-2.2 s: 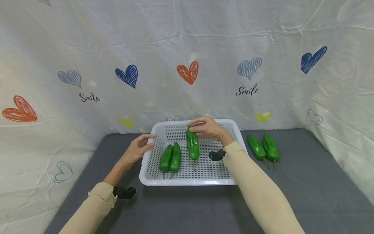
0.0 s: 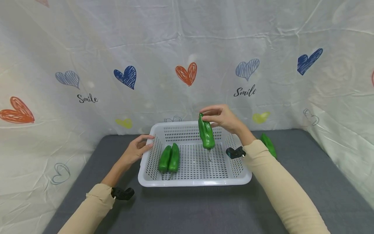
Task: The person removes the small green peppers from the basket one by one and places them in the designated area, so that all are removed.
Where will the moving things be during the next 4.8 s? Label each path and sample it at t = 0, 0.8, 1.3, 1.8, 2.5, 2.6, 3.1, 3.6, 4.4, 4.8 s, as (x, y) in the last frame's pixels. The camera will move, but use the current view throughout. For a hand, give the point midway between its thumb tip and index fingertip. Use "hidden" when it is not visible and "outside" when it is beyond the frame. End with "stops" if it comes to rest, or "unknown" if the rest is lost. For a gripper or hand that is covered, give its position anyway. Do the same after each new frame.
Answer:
green pepper: (206, 132) (220, 130) (233, 127) (253, 127) (273, 136) (275, 138) (281, 142) (283, 147) (281, 149) (281, 149)
right hand: (200, 116) (215, 114) (230, 112) (250, 112) (271, 121) (272, 123) (279, 128) (281, 134) (278, 138) (280, 137)

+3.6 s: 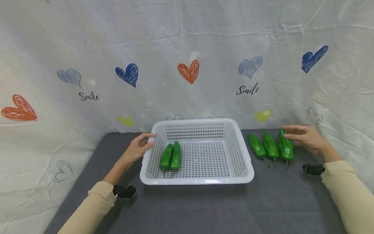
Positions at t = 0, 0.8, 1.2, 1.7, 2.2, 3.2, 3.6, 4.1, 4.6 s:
right hand: (283, 133) (281, 137) (282, 136) (281, 131) (278, 124) (241, 113) (224, 109) (202, 111) (192, 122)

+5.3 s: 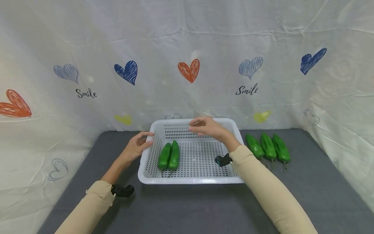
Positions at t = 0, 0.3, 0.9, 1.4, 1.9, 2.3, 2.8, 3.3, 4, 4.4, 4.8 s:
green pepper: (174, 155) (174, 155) (174, 155) (174, 155) (174, 155) (174, 156) (176, 158) (175, 156) (178, 151) (182, 144) (186, 139)
right hand: (188, 128) (187, 130) (184, 135) (179, 140) (174, 142) (171, 144) (174, 145) (174, 142) (175, 137) (179, 130) (185, 125)

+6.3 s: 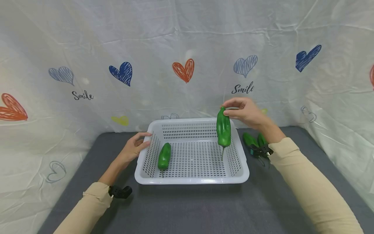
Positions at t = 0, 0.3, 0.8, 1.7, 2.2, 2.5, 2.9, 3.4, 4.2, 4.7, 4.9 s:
green pepper: (224, 127) (232, 126) (247, 128) (275, 137) (285, 140) (291, 141) (296, 144) (294, 146) (290, 145) stops
right hand: (223, 111) (233, 110) (249, 111) (276, 121) (287, 125) (292, 127) (297, 131) (293, 133) (289, 133) stops

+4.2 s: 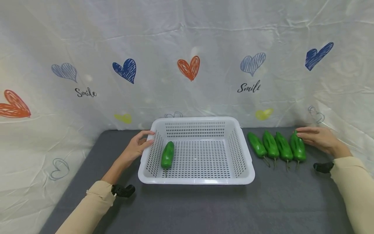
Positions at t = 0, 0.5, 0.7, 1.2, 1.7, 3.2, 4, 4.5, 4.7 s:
right hand: (296, 134) (295, 135) (297, 133) (298, 125) (285, 117) (215, 108) (195, 120) (183, 124) (181, 126)

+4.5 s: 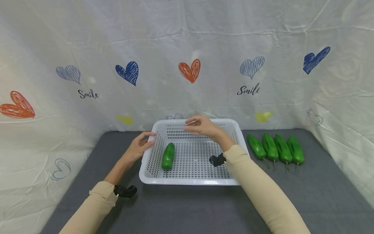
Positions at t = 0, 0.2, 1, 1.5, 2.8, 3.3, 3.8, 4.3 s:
green pepper: (168, 156) (168, 156) (168, 156) (168, 156) (169, 156) (170, 155) (171, 155) (175, 148)
right hand: (184, 126) (182, 128) (176, 140) (171, 143) (163, 149) (164, 147) (165, 146) (169, 139)

